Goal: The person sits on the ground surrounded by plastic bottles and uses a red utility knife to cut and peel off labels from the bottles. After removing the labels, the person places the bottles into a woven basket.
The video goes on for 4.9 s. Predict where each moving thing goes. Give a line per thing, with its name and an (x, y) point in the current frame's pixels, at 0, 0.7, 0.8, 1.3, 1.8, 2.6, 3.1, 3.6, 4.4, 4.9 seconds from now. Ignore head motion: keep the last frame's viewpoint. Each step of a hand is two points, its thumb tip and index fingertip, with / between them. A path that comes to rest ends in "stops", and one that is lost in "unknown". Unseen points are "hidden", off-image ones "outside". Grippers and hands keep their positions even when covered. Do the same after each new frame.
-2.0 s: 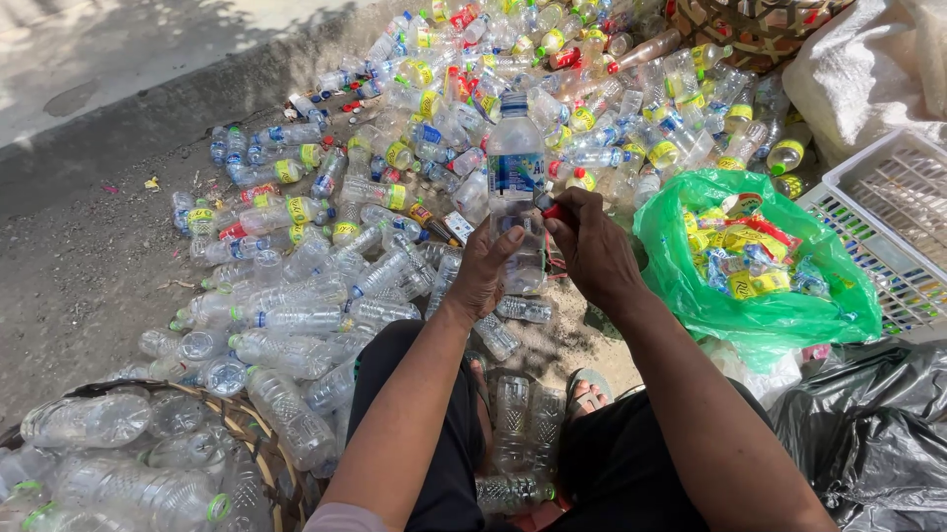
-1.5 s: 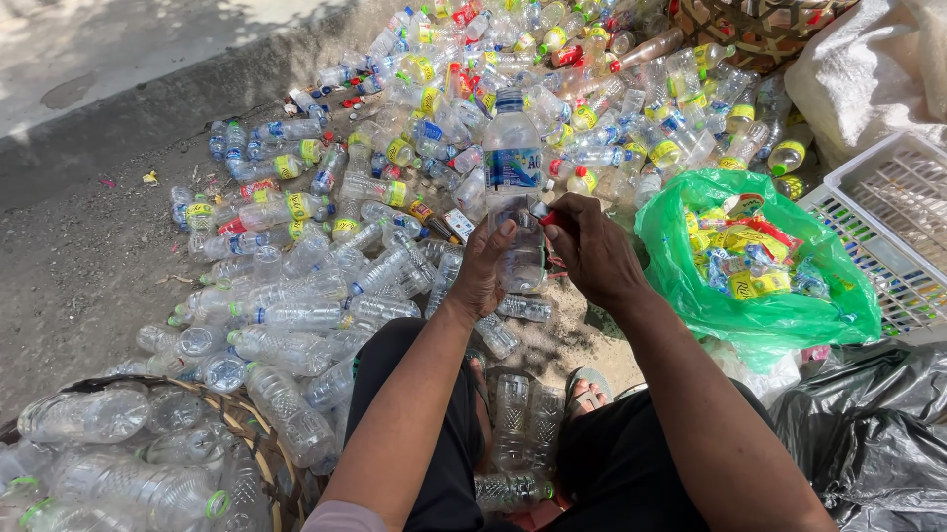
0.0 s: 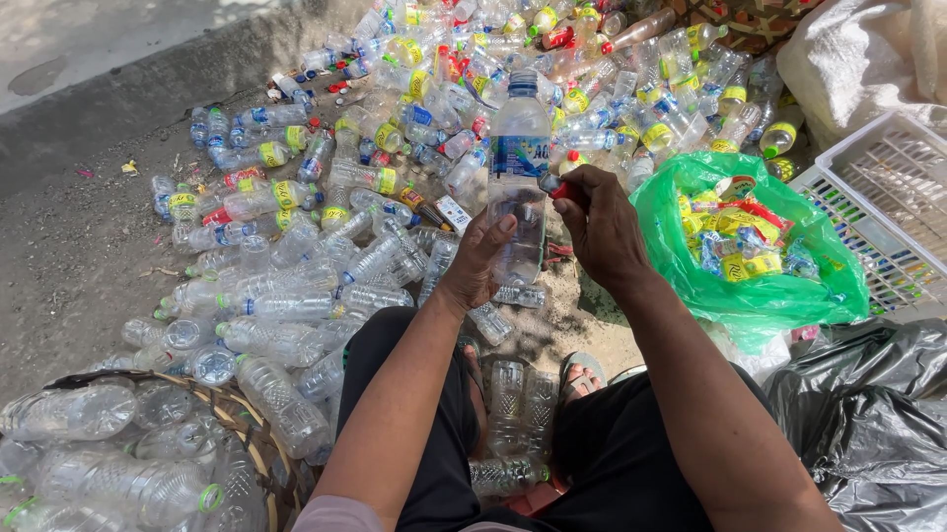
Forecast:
red utility knife: (559, 191) (739, 110) (732, 123) (597, 202) (600, 196) (751, 148) (743, 144) (548, 204) (694, 157) (736, 183)
clear plastic water bottle: (519, 177) (556, 221) (545, 207) (535, 203) (543, 205) (544, 217) (484, 169) (484, 167) (416, 153) (137, 299)
blue bottle label: (519, 155) (564, 199) (553, 182) (540, 176) (549, 178) (631, 169) (684, 145) (529, 195) (637, 189) hidden
left hand: (508, 221)/(521, 197) (530, 247)/(550, 236) (523, 233)/(550, 232) (516, 230)/(543, 227) (522, 231)/(551, 231) (535, 239)/(539, 231) (467, 192)/(504, 199) (465, 190)/(491, 176) (423, 186)/(425, 172) (176, 309)/(106, 307)
right hand: (556, 199)/(572, 177) (744, 121)/(747, 109) (738, 129)/(737, 114) (559, 199)/(570, 189) (584, 177)/(588, 181) (711, 139)/(711, 141) (708, 131)/(713, 131) (529, 208)/(531, 211) (658, 154)/(668, 163) unknown

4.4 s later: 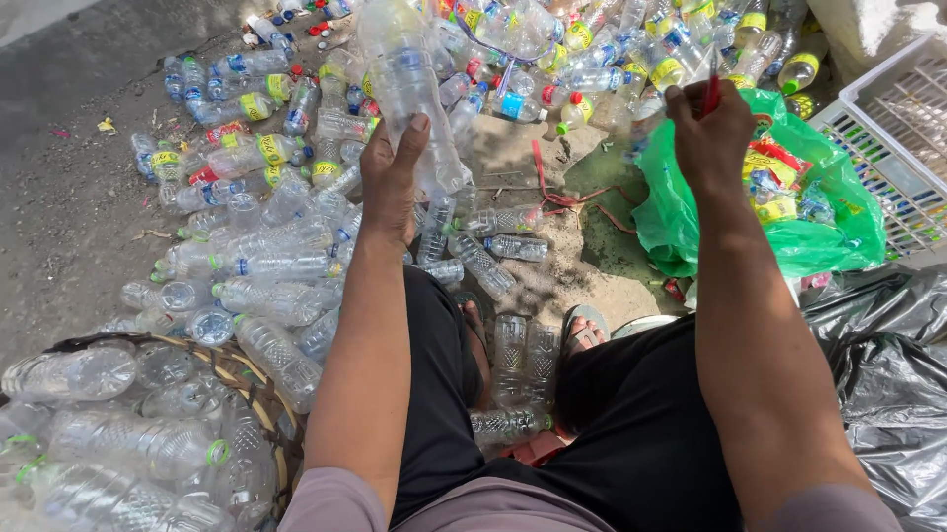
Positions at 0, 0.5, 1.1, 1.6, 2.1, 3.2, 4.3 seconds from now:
red utility knife: (712, 92) (756, 122) (796, 150) (807, 129) (787, 123) (620, 247) (621, 346)
clear plastic water bottle: (410, 89) (142, 253) hidden hidden hidden (243, 264) (243, 264)
clear bottle with orange stains: (465, 112) (465, 112) (465, 112) (465, 112) (465, 112) (465, 112) (462, 150)
blue and pink bottle label: hidden hidden (479, 106) (479, 106) (479, 106) (479, 106) (467, 140)
blue bottle cap: hidden hidden hidden hidden hidden (489, 98) (473, 125)
left hand: (419, 126)/(422, 113) (179, 264)/(109, 262) (267, 291)/(249, 288) (271, 278)/(243, 266) (350, 192)/(324, 154) (503, 193)/(490, 175) (461, 205)/(458, 197)

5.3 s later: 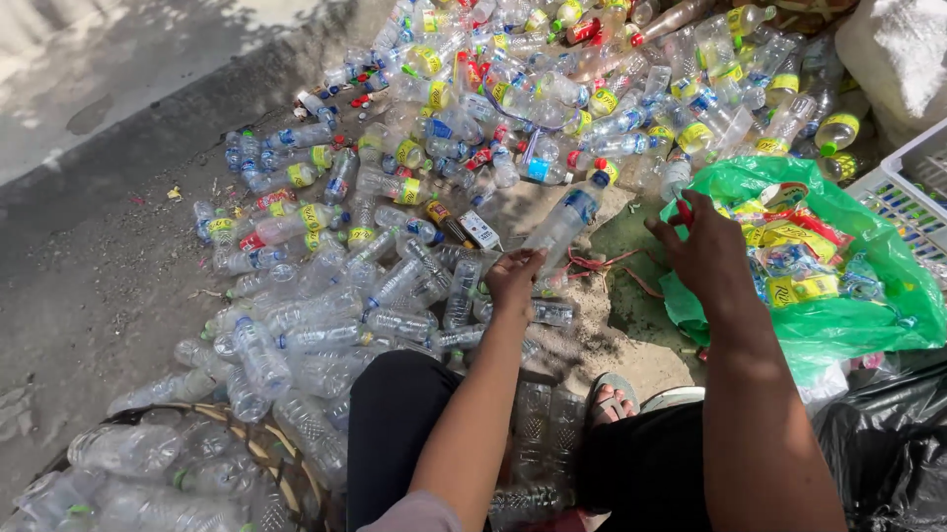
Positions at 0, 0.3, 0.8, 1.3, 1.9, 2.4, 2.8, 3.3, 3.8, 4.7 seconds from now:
red utility knife: (682, 211) (753, 198) (672, 219) (656, 224) (667, 233) (668, 239) (659, 233) (672, 242) (675, 230) (670, 244)
clear bottle with orange stains: (562, 226) (617, 227) (600, 251) (598, 263) (584, 266) (581, 257) (560, 232) (316, 240) (273, 297) (289, 262)
blue and pink bottle label: (580, 205) (657, 228) (587, 271) (592, 274) (572, 278) (568, 273) (552, 224) (254, 252) (238, 316) (232, 267)
blue bottle cap: (599, 179) (613, 188) (647, 210) (627, 221) (635, 225) (635, 223) (632, 222) (646, 228) (650, 216) (646, 237)
left hand: (542, 248)/(532, 252) (551, 258)/(537, 247) (609, 286)/(585, 205) (604, 292)/(594, 242) (587, 295)/(584, 237) (588, 286)/(583, 229) (547, 230)/(543, 201) (256, 256)/(280, 241) (233, 318)/(267, 300) (238, 277)/(257, 257)
right hand: (653, 226)/(683, 198) (723, 180)/(725, 172) (620, 218)/(648, 216) (622, 231)/(624, 207) (637, 245)/(640, 216) (638, 249)/(637, 214) (630, 243)/(637, 209) (640, 249)/(645, 219) (647, 236)/(645, 205) (649, 256)/(650, 227)

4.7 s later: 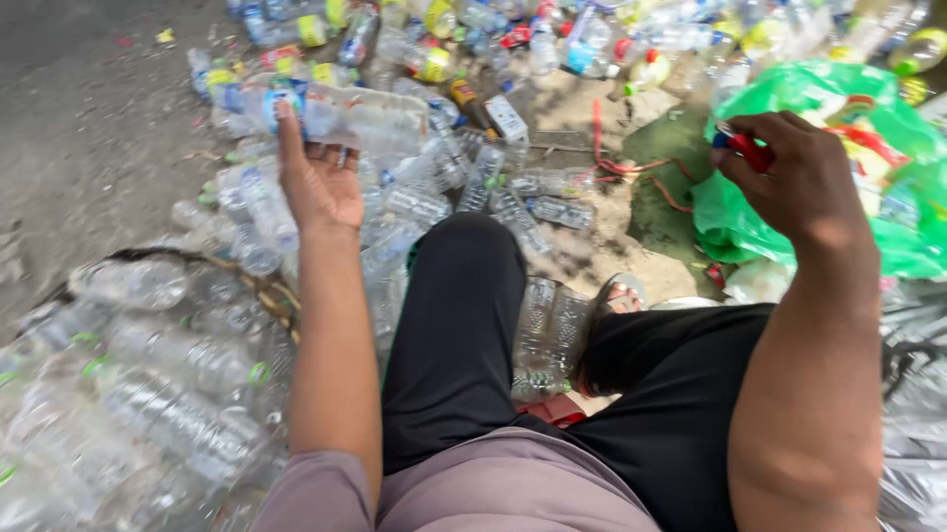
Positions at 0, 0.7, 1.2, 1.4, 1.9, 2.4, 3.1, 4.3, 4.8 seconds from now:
red utility knife: (749, 149) outside outside (776, 83) (650, 149) (652, 155) (657, 148) (660, 146) (679, 137)
clear bottle with orange stains: (333, 115) (641, 184) (619, 161) (609, 144) (607, 120) (612, 117) (616, 114) (621, 113) (626, 112)
blue and pink bottle label: (278, 105) (639, 162) (618, 125) (607, 109) (609, 87) (615, 85) (620, 87) (626, 85) (634, 81)
left hand: (282, 120)/(299, 105) (640, 169)/(644, 146) (605, 128)/(635, 136) (622, 135)/(614, 129) (593, 108)/(599, 104) (613, 121)/(614, 101) (615, 124)/(616, 100) (622, 127)/(627, 85) (624, 127)/(633, 88)
right hand: (721, 160)/(731, 128) outside outside (756, 97)/(778, 71) (640, 160)/(659, 138) (640, 162)/(658, 141) (648, 154)/(663, 132) (655, 154)/(669, 133) (664, 144)/(689, 119)

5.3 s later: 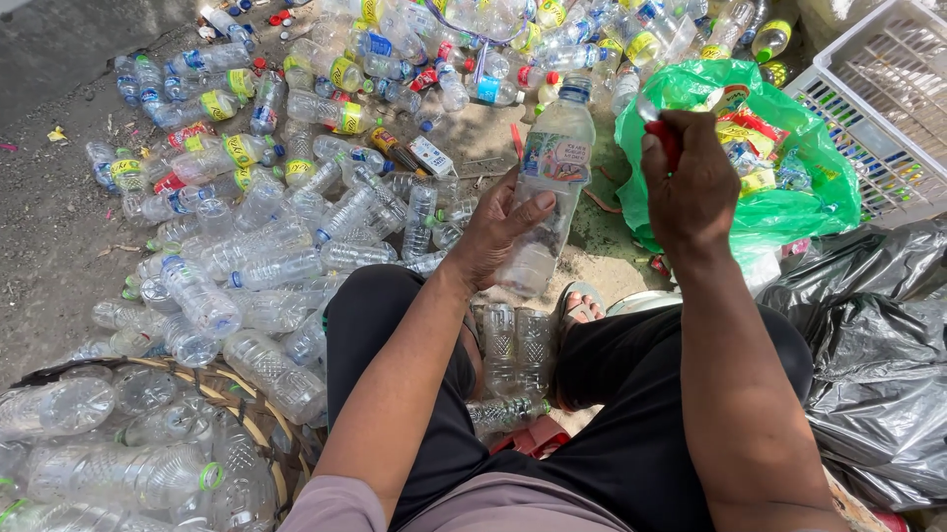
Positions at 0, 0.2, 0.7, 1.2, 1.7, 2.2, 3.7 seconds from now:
red utility knife: (660, 134) (689, 131) (636, 176) (759, 138) (625, 205) (602, 210) (826, 189)
clear bottle with orange stains: (549, 189) (541, 194) (552, 199) (559, 203) (556, 207) (552, 244) (498, 179)
blue and pink bottle label: (556, 160) (550, 162) (562, 171) (569, 182) (569, 183) (566, 206) (775, 182)
left hand: (550, 202)/(551, 167) (539, 195)/(548, 165) (544, 203)/(556, 172) (545, 219)/(556, 173) (563, 221)/(546, 168) (581, 259)/(544, 185) (480, 185)/(509, 175)
right hand: (650, 136)/(666, 116) (687, 135)/(696, 119) (608, 158)/(613, 162) (717, 122)/(726, 124) (609, 191)/(585, 163) (597, 197)/(581, 199) (801, 183)/(818, 188)

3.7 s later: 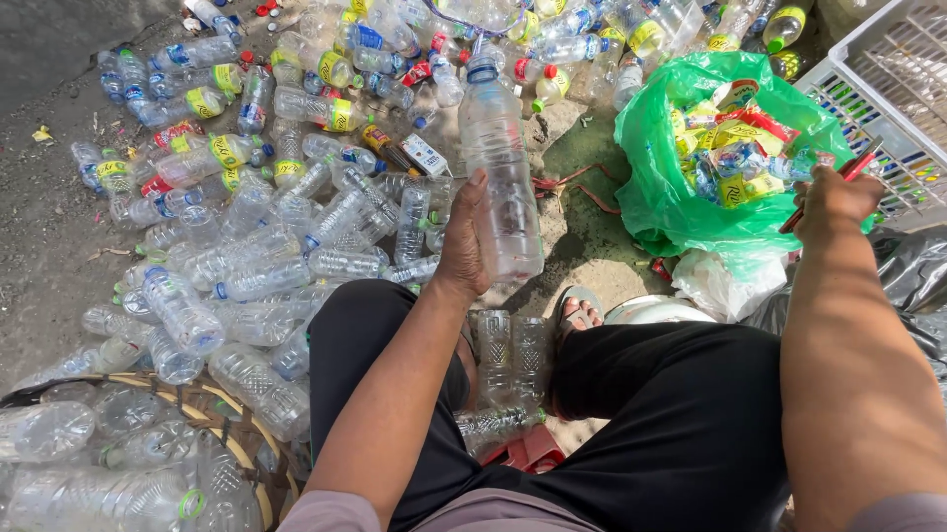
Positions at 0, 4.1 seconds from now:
left hand: (480, 181)/(510, 169) (270, 300)/(238, 288)
right hand: (819, 169)/(838, 173) (723, 103)/(725, 91)

